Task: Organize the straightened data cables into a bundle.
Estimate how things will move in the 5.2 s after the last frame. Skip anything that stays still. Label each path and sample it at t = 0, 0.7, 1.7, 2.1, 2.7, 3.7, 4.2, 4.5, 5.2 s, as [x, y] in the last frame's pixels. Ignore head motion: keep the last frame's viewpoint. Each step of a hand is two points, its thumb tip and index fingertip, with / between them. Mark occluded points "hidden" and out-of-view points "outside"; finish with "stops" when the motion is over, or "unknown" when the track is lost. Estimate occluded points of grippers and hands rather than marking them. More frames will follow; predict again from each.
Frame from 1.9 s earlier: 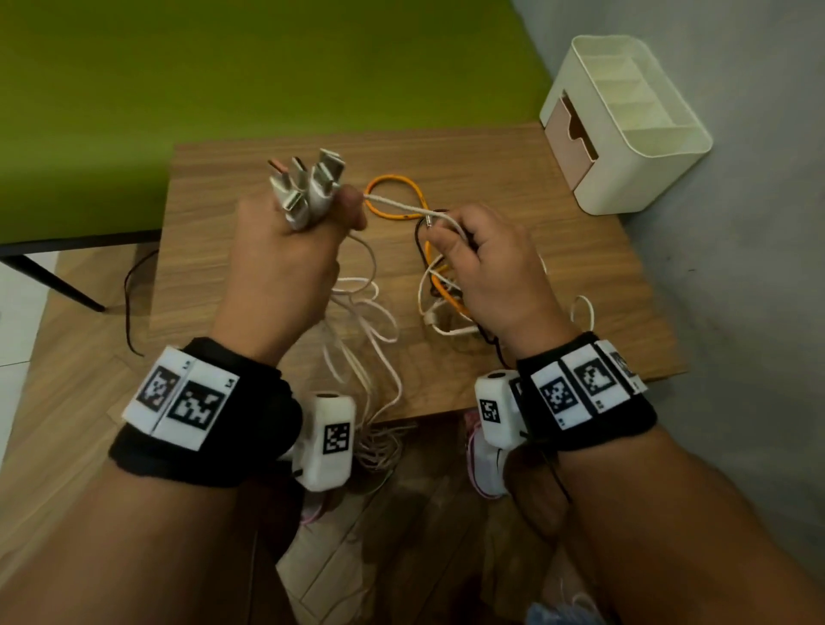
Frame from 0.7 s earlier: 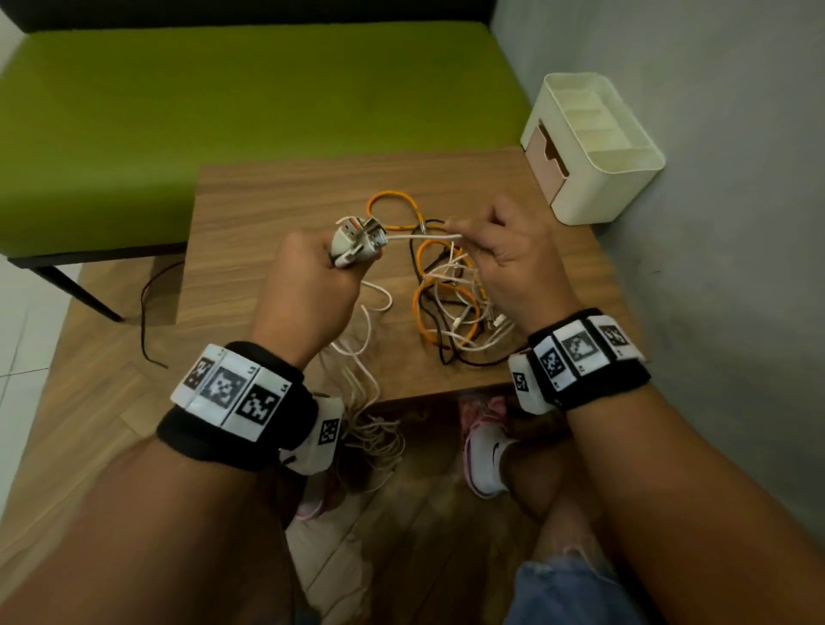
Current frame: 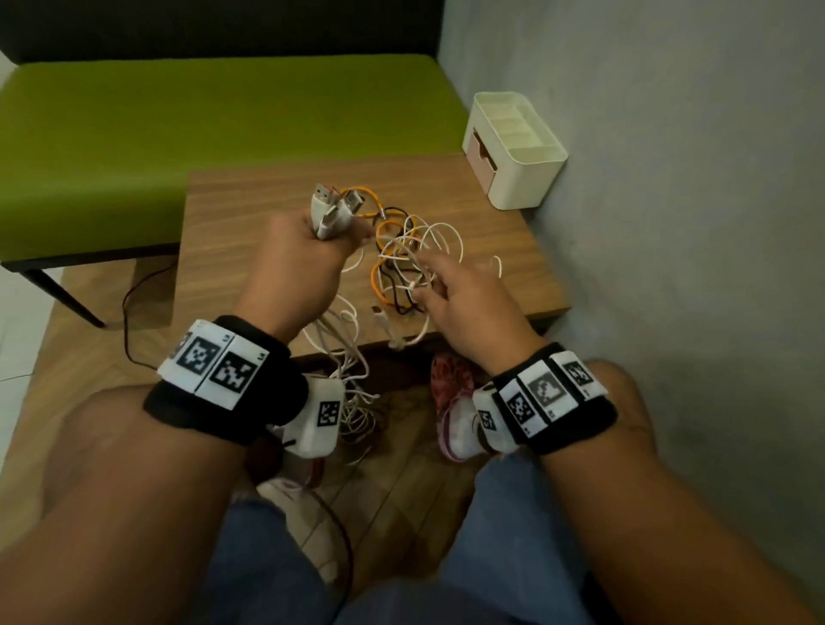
bundle of white data cables: [333, 322] [367, 369] [375, 412] [369, 366] [332, 351] [350, 280] [349, 272] [347, 274] [332, 267]
orange data cable: [384, 245] [384, 245] [384, 245] [384, 245] [384, 245] [384, 245] [384, 245] [384, 245] [374, 221]
single white data cable: [432, 251] [432, 251] [432, 251] [432, 251] [432, 251] [423, 273] [409, 282] [400, 264] [386, 237]
left hand: [361, 219]/[371, 235] [356, 261]/[351, 282] [406, 337]/[398, 346] [380, 245]/[367, 270] [332, 255]/[339, 280] [364, 215]/[354, 225] [366, 211]/[359, 222] [362, 210]/[353, 222] [342, 201]/[330, 212]
right hand: [415, 288]/[408, 252] [359, 389]/[367, 403] [375, 300]/[352, 270] [341, 360]/[337, 314] [370, 379]/[386, 283] [441, 229]/[439, 238] [408, 248]/[410, 249] [397, 218]/[389, 214] [366, 194]/[369, 194]

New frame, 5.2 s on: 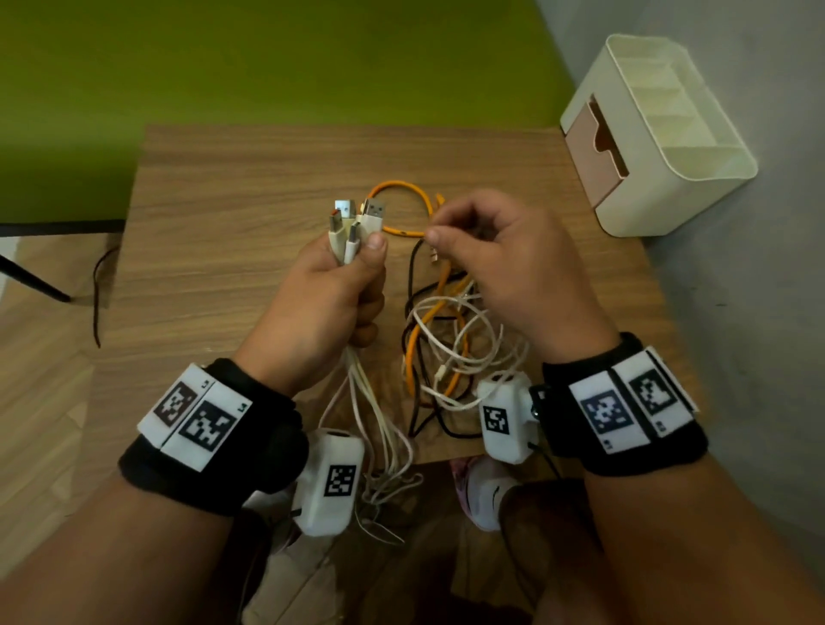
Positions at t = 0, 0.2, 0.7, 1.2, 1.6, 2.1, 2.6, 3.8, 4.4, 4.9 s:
bundle of white data cables: [353, 363] [356, 358] [364, 372] [351, 356] [377, 387] [354, 361] [364, 335] [372, 344] [341, 387] [329, 387]
orange data cable: [436, 286] [433, 271] [445, 280] [453, 288] [452, 287] [459, 313] [441, 320] [395, 291] [444, 247] [434, 252]
single white data cable: [462, 341] [454, 333] [462, 342] [462, 342] [462, 342] [462, 342] [462, 342] [462, 342] [462, 342] [492, 321]
left hand: [380, 236]/[358, 263] [374, 228]/[386, 248] [411, 261]/[436, 276] [377, 236]/[404, 250] [428, 275]/[453, 290] [390, 250]/[404, 269] [344, 209]/[361, 244] [330, 155]/[378, 214] [433, 241]/[407, 244] [413, 244]/[401, 247]
right hand: [425, 229]/[431, 227] [418, 256]/[438, 218] [455, 215]/[430, 254] [447, 243]/[450, 210] [450, 213]/[433, 193] [548, 165]/[519, 183] [467, 220]/[439, 231] [385, 323]/[404, 305] [461, 225]/[460, 217] [447, 308]/[488, 236]

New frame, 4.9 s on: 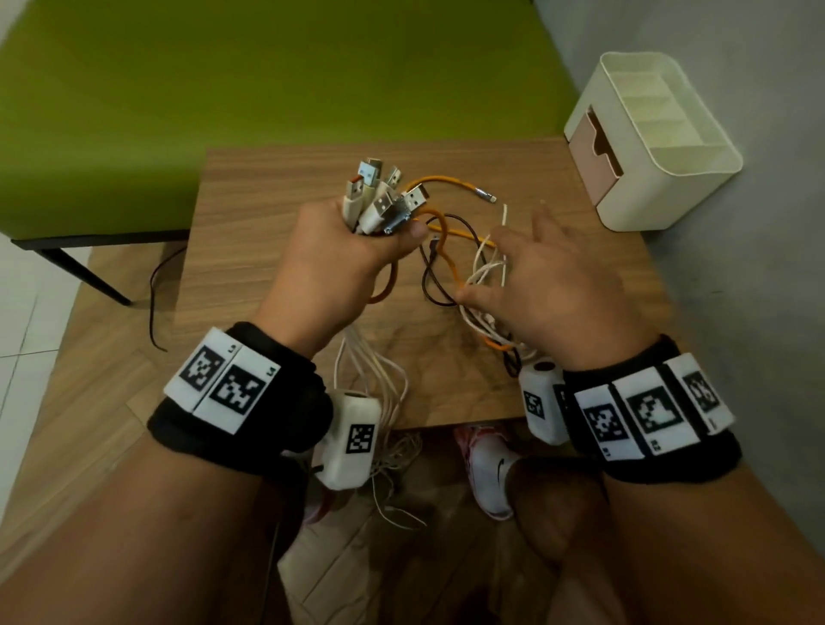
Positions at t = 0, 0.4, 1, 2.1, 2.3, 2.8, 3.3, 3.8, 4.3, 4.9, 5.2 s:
bundle of white data cables: [356, 340] [367, 331] [329, 347] [348, 341] [346, 341] [343, 318] [325, 320] [339, 356] [326, 324] [325, 348] [344, 360]
orange data cable: [438, 232] [445, 221] [409, 251] [405, 277] [419, 268] [428, 250] [418, 254] [413, 244] [409, 213] [414, 220] [389, 317]
single white data cable: [487, 290] [499, 321] [499, 321] [499, 321] [499, 321] [480, 271] [464, 301] [464, 301] [488, 251] [476, 268] [476, 268]
left hand: [421, 227]/[412, 228] [428, 218]/[421, 239] [372, 216]/[371, 212] [405, 219]/[399, 240] [413, 226]/[401, 248] [366, 189]/[367, 217] [347, 189]/[348, 223] [421, 257]/[398, 278] [353, 196]/[351, 222] [358, 230]/[361, 250] [421, 251]/[400, 273]
right hand: [454, 285]/[489, 227] [444, 227]/[444, 230] [427, 252]/[426, 251] [424, 242]/[420, 230] [424, 229]/[433, 227] [459, 268]/[481, 217] [434, 250]/[433, 268] [420, 254]/[420, 246] [466, 271]/[472, 216] [454, 223]/[441, 219] [426, 248]/[420, 248]

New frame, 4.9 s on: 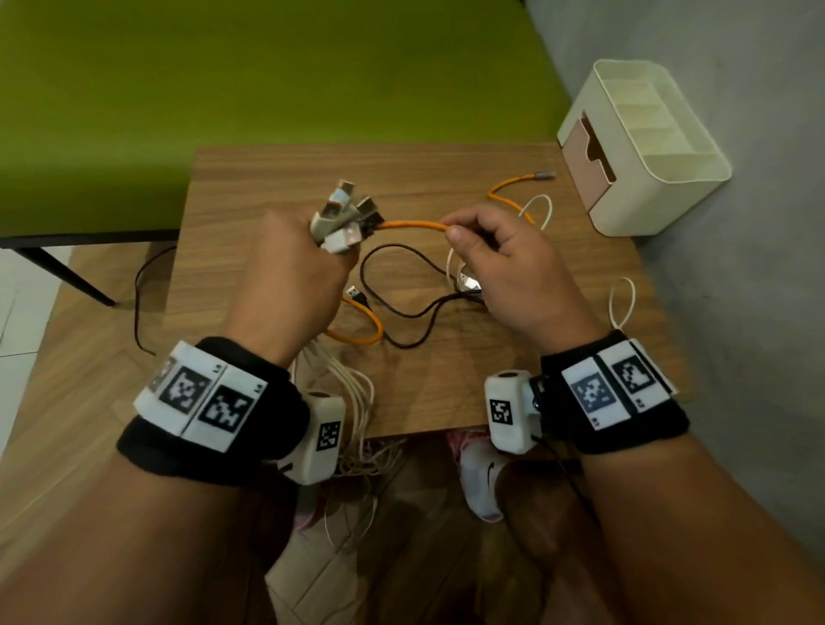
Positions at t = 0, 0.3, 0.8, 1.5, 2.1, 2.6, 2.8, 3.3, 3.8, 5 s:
bundle of white data cables: [322, 353] [342, 366] [286, 344] [283, 320] [292, 332] [348, 368] [326, 349] [326, 347] [295, 355] [320, 347]
orange data cable: [412, 224] [387, 322] [395, 230] [380, 204] [376, 199] [380, 355] [376, 327] [381, 334] [351, 307] [354, 307]
left hand: [356, 233]/[358, 254] [420, 255]/[399, 278] [350, 242]/[333, 265] [307, 187]/[307, 220] [333, 214]/[344, 241] [395, 259]/[394, 275] [371, 211]/[374, 230] [388, 225]/[387, 253] [323, 219]/[314, 255] [358, 206]/[364, 238]
right hand: [453, 228]/[440, 223] [425, 253]/[418, 252] [458, 238]/[448, 236] [446, 264]/[449, 239] [434, 244]/[429, 236] [418, 241]/[414, 237] [419, 228]/[407, 199] [405, 231]/[397, 206] [458, 214]/[443, 207] [435, 213]/[425, 204]

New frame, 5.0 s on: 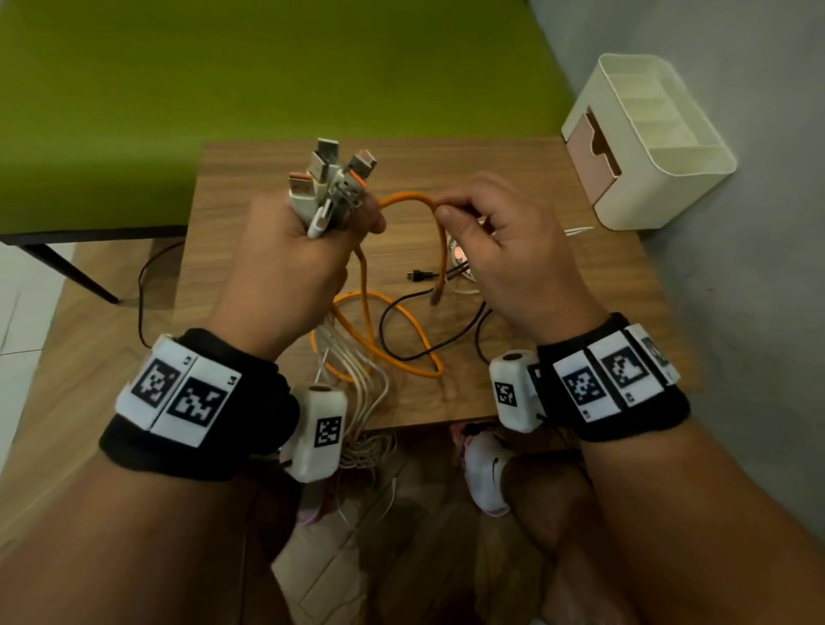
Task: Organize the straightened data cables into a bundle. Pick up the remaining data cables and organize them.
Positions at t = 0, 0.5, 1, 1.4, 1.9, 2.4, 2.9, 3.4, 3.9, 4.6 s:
bundle of white data cables: [335, 335] [292, 419] outside outside outside outside [356, 466] [358, 425] [362, 451] [355, 462]
orange data cable: [367, 296] [417, 407] outside outside outside outside [388, 582] [383, 576] [379, 570] [376, 569]
black data cable: [438, 329] [438, 329] [438, 329] [438, 329] [438, 329] [438, 329] [438, 329] [406, 288] [464, 326] [461, 307]
left hand: [372, 196]/[378, 227] [301, 148]/[327, 223] unknown
right hand: [447, 204]/[436, 196] [560, 286]/[558, 232] outside/[387, 507] outside outside [393, 583]/[370, 477] [436, 281]/[425, 272] [417, 281]/[416, 257] [463, 272]/[451, 263] [495, 334]/[499, 350]

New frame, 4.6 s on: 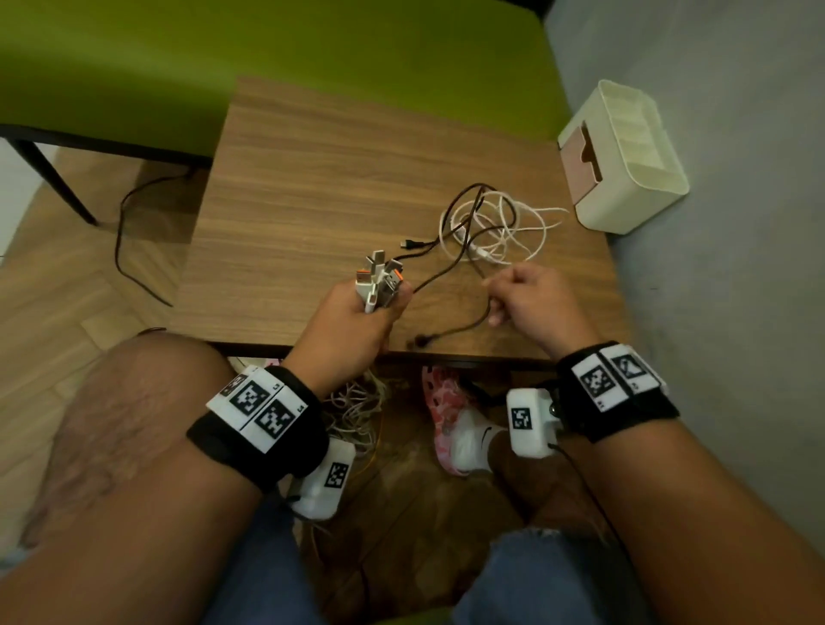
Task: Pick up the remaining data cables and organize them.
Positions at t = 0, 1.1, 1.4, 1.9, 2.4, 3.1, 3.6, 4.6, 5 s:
bundle of white data cables: [366, 354] [378, 350] [406, 364] [382, 350] [373, 210] [375, 236] [353, 236] [375, 246] [380, 266]
orange data cable: [374, 438] [382, 441] [382, 398] [384, 321] [385, 241] [385, 242] [368, 250] [390, 269] [395, 290]
black data cable: [462, 258] [489, 271] [507, 321] [432, 287] [527, 143] [468, 175] [477, 155] [503, 147] [478, 186]
left hand: [407, 280]/[393, 317] [414, 264]/[401, 291] [454, 292]/[446, 299] [416, 246]/[419, 283] [383, 43]/[369, 93] [396, 127]/[378, 151] [395, 161]/[386, 166] [411, 165]/[407, 186] [453, 211]/[443, 218]
right hand: [487, 283]/[488, 296] [449, 277]/[447, 269] [446, 298]/[440, 294] [415, 316]/[415, 317] [488, 218]/[490, 247] [436, 236]/[440, 247] [451, 215]/[449, 229] [492, 193]/[480, 207] [454, 207]/[454, 221]

